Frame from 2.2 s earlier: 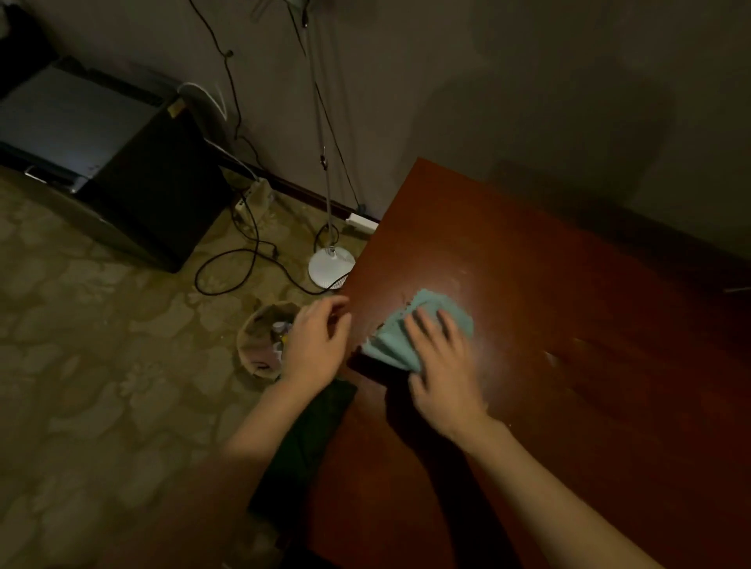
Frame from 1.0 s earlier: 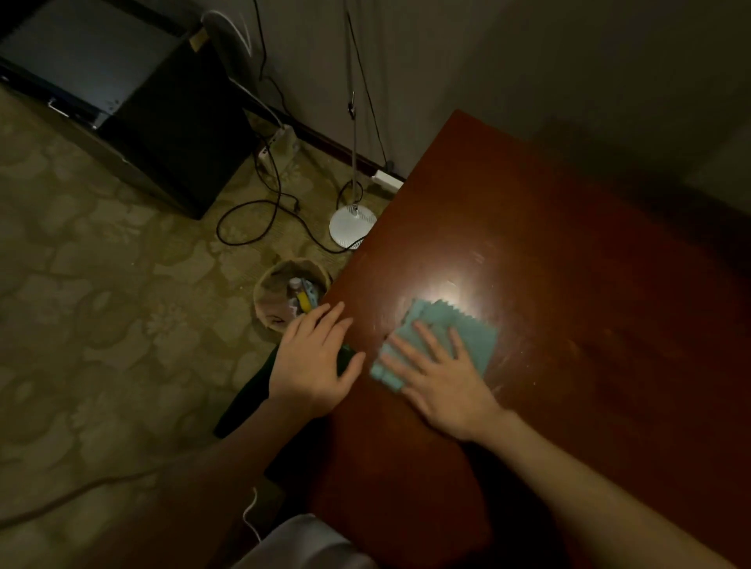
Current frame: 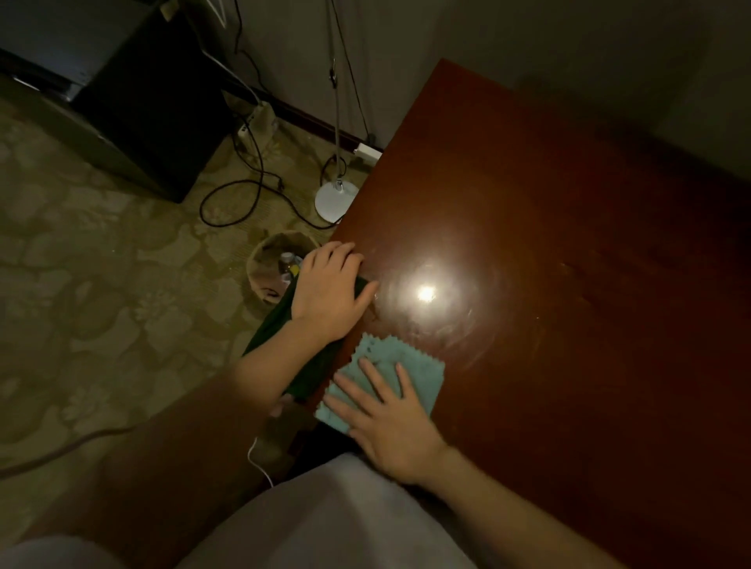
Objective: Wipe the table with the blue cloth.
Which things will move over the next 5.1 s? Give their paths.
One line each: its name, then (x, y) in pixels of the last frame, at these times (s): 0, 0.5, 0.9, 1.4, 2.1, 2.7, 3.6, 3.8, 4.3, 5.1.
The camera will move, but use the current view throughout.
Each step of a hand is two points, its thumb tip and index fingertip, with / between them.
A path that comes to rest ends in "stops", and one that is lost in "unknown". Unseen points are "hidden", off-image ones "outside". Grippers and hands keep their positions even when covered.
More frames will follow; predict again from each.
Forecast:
light blue cloth with zigzag edges: (383, 386) (380, 396) (396, 348) (446, 373) (467, 434) (605, 460) (506, 456) (581, 418) (519, 395) (574, 284)
left hand: (376, 277)/(357, 255) (332, 323)/(331, 285) (330, 326)/(330, 291) (330, 329)/(331, 289) (400, 391)/(394, 340) (418, 414)/(409, 361) (423, 413)/(409, 362) (424, 415)/(411, 363) (422, 391)/(403, 373) (470, 278)/(465, 235)
right hand: (353, 429)/(336, 394) (353, 439)/(333, 402) (350, 371)/(349, 336) (401, 391)/(399, 350) (434, 463)/(424, 419) (558, 446)/(573, 408) (458, 469)/(463, 427) (536, 406)/(580, 375) (477, 403)/(490, 362) (531, 278)/(559, 252)

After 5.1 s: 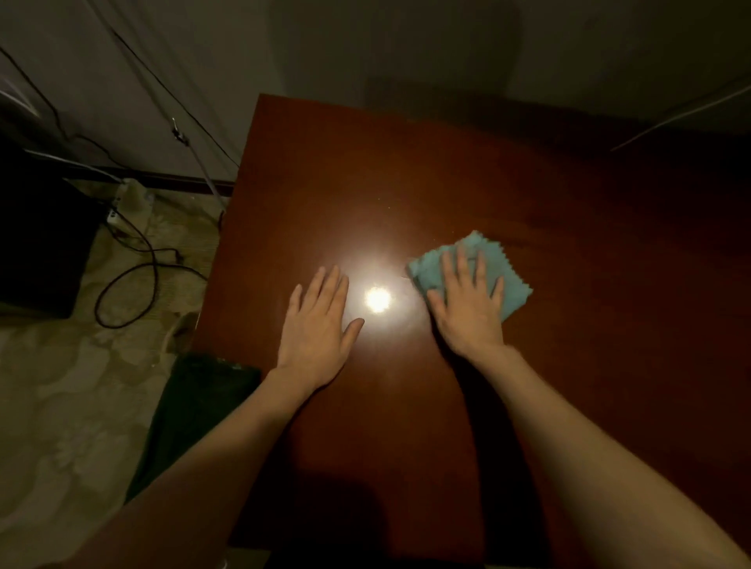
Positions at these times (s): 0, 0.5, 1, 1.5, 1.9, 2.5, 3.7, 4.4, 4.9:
light blue cloth with zigzag edges: (469, 278) (478, 245) (449, 225) (439, 222) (399, 275) (403, 265) (357, 200) (361, 125) (391, 133)
left hand: (363, 315)/(344, 270) (362, 312)/(344, 273) (351, 307)/(339, 281) (349, 307)/(334, 278) (351, 312)/(317, 275) (337, 302)/(310, 278) (330, 299)/(292, 277) stops
right hand: (428, 288)/(446, 250) (441, 250)/(458, 216) (416, 241)/(421, 203) (403, 243)/(405, 204) (381, 313)/(365, 278) (387, 302)/(372, 264) (343, 230)/(324, 201) (329, 137)/(333, 105) (357, 141)/(364, 110)

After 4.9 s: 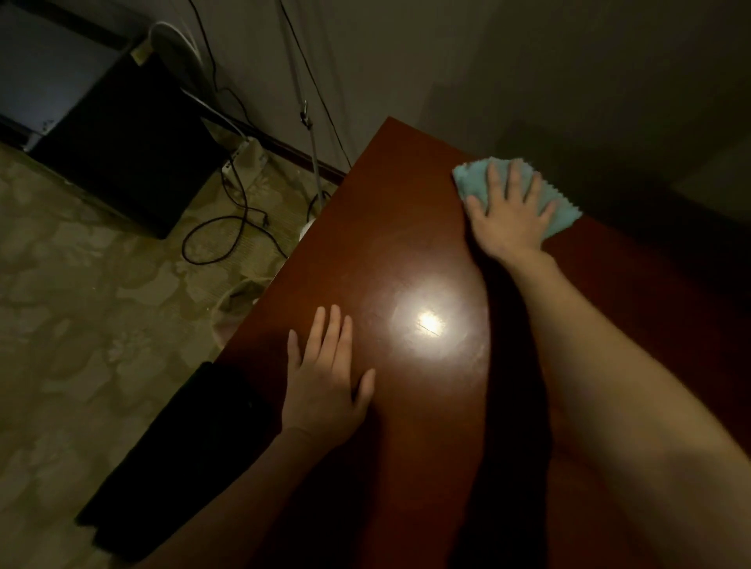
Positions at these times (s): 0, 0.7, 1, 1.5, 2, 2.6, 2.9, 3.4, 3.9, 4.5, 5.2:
light blue cloth with zigzag edges: (514, 201) (415, 168) (401, 164) (399, 270) (423, 377) (439, 509) (548, 437) (567, 561) outside outside outside
left hand: (368, 367)/(342, 322) (370, 363)/(342, 318) (373, 362)/(345, 317) (371, 367)/(343, 319) (363, 367)/(345, 316) (365, 374)/(369, 339) (372, 388)/(381, 369) (397, 481)/(410, 454) outside/(389, 528) outside/(405, 564) outside/(403, 560)
right hand: (471, 197)/(493, 164) (378, 191)/(381, 152) (369, 191)/(367, 152) (382, 303)/(367, 266) (390, 439)/(381, 385) (385, 548)/(399, 482) (487, 428)/(522, 392) (502, 548)/(543, 504) outside outside outside

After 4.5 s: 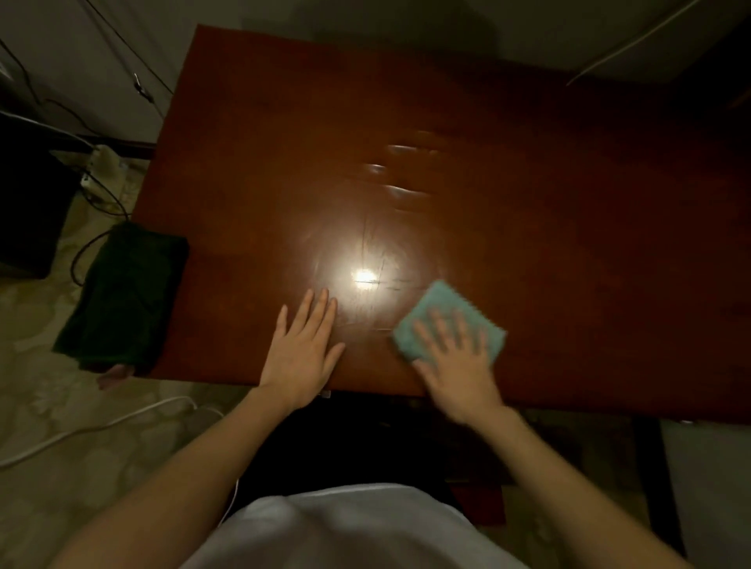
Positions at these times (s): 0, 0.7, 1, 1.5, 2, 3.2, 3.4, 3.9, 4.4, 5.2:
light blue cloth with zigzag edges: (449, 332) (544, 341) (409, 346) (448, 348) (437, 303) (413, 177) (449, 155) (466, 167) (487, 166) (481, 142)
left hand: (345, 340)/(330, 298) (346, 341)/(330, 300) (347, 340)/(329, 303) (345, 330)/(335, 299) (361, 290)/(360, 264) (370, 173)/(361, 159) stops
right hand: (415, 361)/(418, 324) (502, 337)/(528, 308) (369, 377)/(378, 342) (415, 370)/(422, 345) (402, 329)/(409, 303) (386, 197)/(380, 175) (419, 171)/(422, 136) (432, 176)/(437, 146) (450, 168)/(461, 148) (451, 137)/(467, 111)

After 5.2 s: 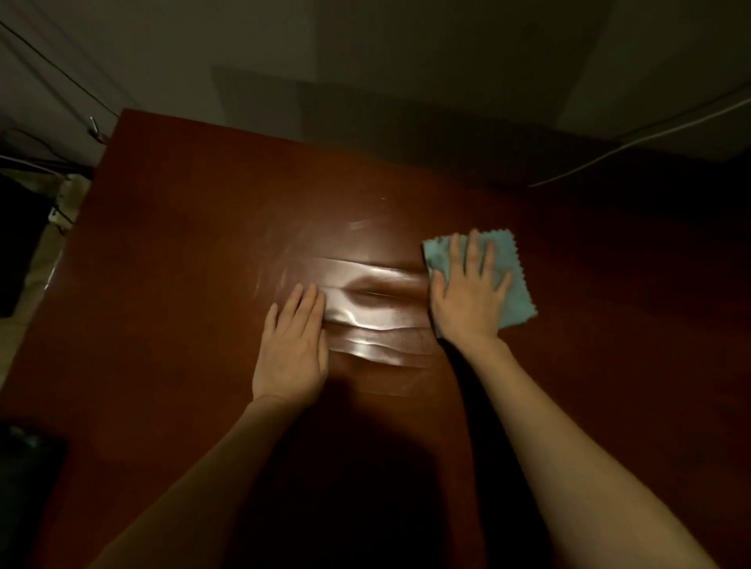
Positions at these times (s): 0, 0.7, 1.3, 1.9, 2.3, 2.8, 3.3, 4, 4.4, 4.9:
light blue cloth with zigzag edges: (478, 280) (366, 273) (389, 259) (318, 194) (408, 216) (450, 261) (493, 353) (533, 429) (592, 290) (621, 236)
left hand: (321, 328)/(317, 296) (321, 327)/(316, 301) (334, 279)/(323, 248) (333, 281)/(319, 259) (334, 276)/(318, 250) (332, 274)/(315, 246) (358, 304)/(365, 287) (471, 343)/(458, 313) (484, 334)/(460, 299) (484, 332)/(461, 298)
right hand: (439, 271)/(464, 235) (319, 290)/(318, 248) (343, 265)/(345, 225) (280, 211)/(267, 176) (371, 224)/(374, 193) (410, 277)/(410, 243) (449, 364)/(458, 325) (488, 455)/(483, 404) (558, 313)/(542, 273) (576, 241)/(589, 207)

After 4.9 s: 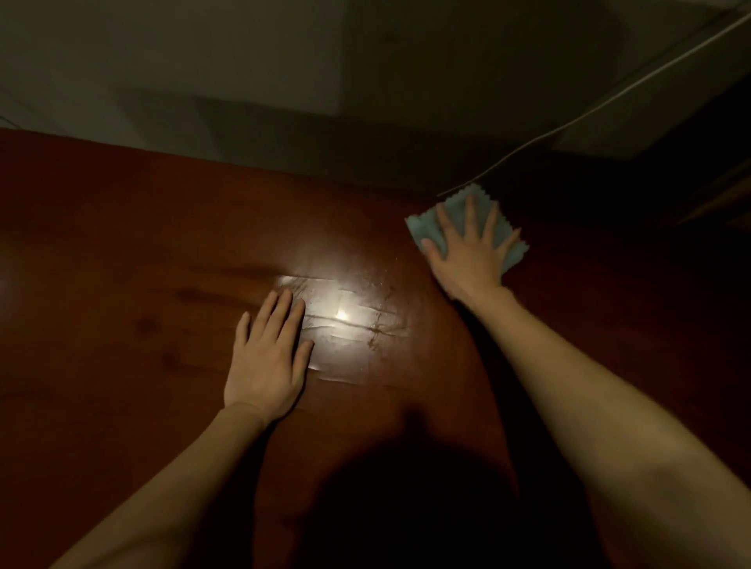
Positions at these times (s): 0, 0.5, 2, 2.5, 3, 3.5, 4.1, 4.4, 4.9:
light blue cloth with zigzag edges: (467, 233) (494, 229) (343, 214) (405, 233) (415, 274) (413, 454) (366, 557) (354, 542) (344, 560)
left hand: (308, 335)/(298, 301) (309, 335)/(297, 300) (309, 337)/(298, 303) (307, 335)/(297, 298) (310, 337)/(300, 297) (284, 451)/(294, 419) (275, 549)/(294, 493) (241, 538)/(280, 488) (261, 541)/(287, 493)
right hand: (421, 241)/(438, 206) (460, 225)/(477, 194) (311, 237)/(310, 200) (362, 249)/(369, 212) (373, 286)/(386, 247) (359, 466)/(383, 415) (313, 564)/(338, 507) outside/(307, 507) outside/(306, 514)

